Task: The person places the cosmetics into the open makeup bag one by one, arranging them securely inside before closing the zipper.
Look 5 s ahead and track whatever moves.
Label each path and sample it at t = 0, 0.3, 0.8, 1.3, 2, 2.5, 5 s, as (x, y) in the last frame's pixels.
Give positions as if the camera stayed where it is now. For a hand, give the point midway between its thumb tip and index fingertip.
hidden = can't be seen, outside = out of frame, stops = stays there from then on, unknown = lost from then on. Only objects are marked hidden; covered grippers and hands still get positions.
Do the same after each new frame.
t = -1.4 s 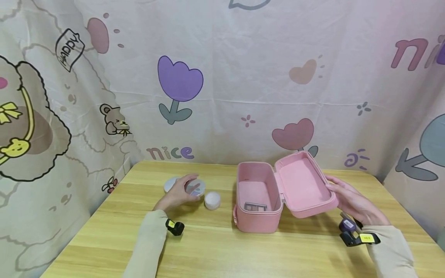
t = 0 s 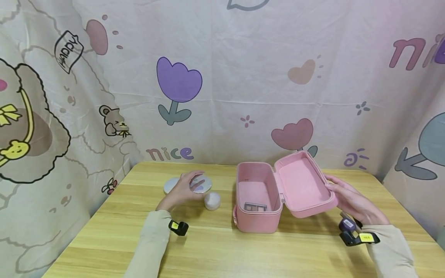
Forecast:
round silver powder compact: (201, 184) (202, 183) (207, 183) (214, 186) (220, 189) (229, 192) (255, 192)
left hand: (199, 186) (201, 185) (206, 185) (212, 188) (219, 191) (228, 195) (255, 194)

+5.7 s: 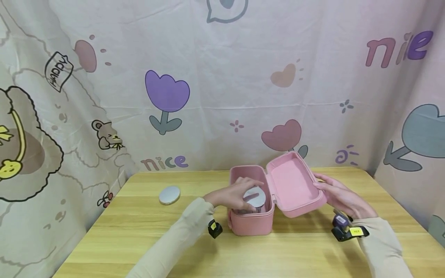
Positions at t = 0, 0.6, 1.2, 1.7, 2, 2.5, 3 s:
round silver powder compact: (254, 197) (253, 208) stops
left hand: (256, 199) (255, 199) (254, 196) (252, 203) (249, 203) (229, 194) (215, 189)

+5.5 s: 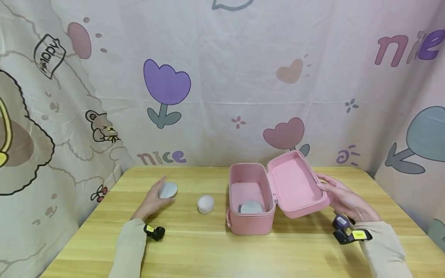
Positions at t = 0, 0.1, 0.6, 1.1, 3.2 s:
round silver compact mirror: (168, 190) (167, 191) (168, 191) (169, 190) (189, 176)
left hand: (163, 189) (162, 189) (163, 189) (165, 190) (185, 179)

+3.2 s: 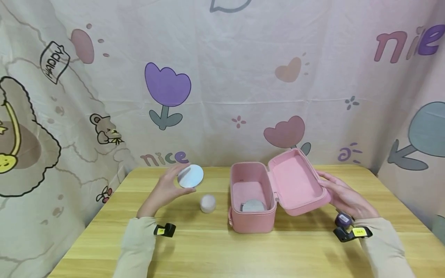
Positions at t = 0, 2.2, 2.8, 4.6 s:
round silver compact mirror: (191, 176) (235, 192) (247, 191) (260, 201)
left hand: (187, 179) (234, 194) (246, 192) (261, 203)

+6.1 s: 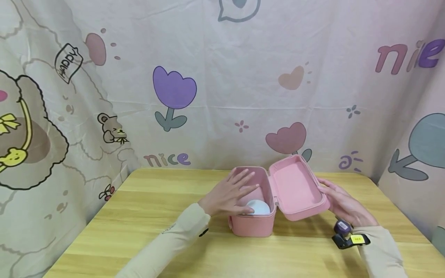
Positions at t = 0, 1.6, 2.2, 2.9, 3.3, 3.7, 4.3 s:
left hand: (251, 200) (191, 177) (193, 182) (204, 198) (206, 203) stops

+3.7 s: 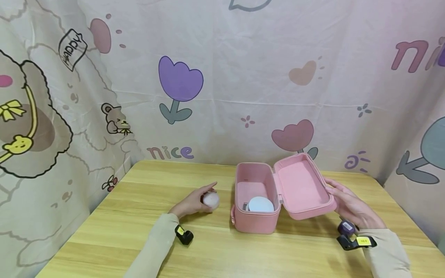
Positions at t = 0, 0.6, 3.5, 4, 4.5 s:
small pale pink cosmetic jar: (211, 201) (211, 201) (200, 196) (202, 198) (207, 195)
left hand: (210, 199) (210, 198) (197, 196) (201, 198) (206, 196)

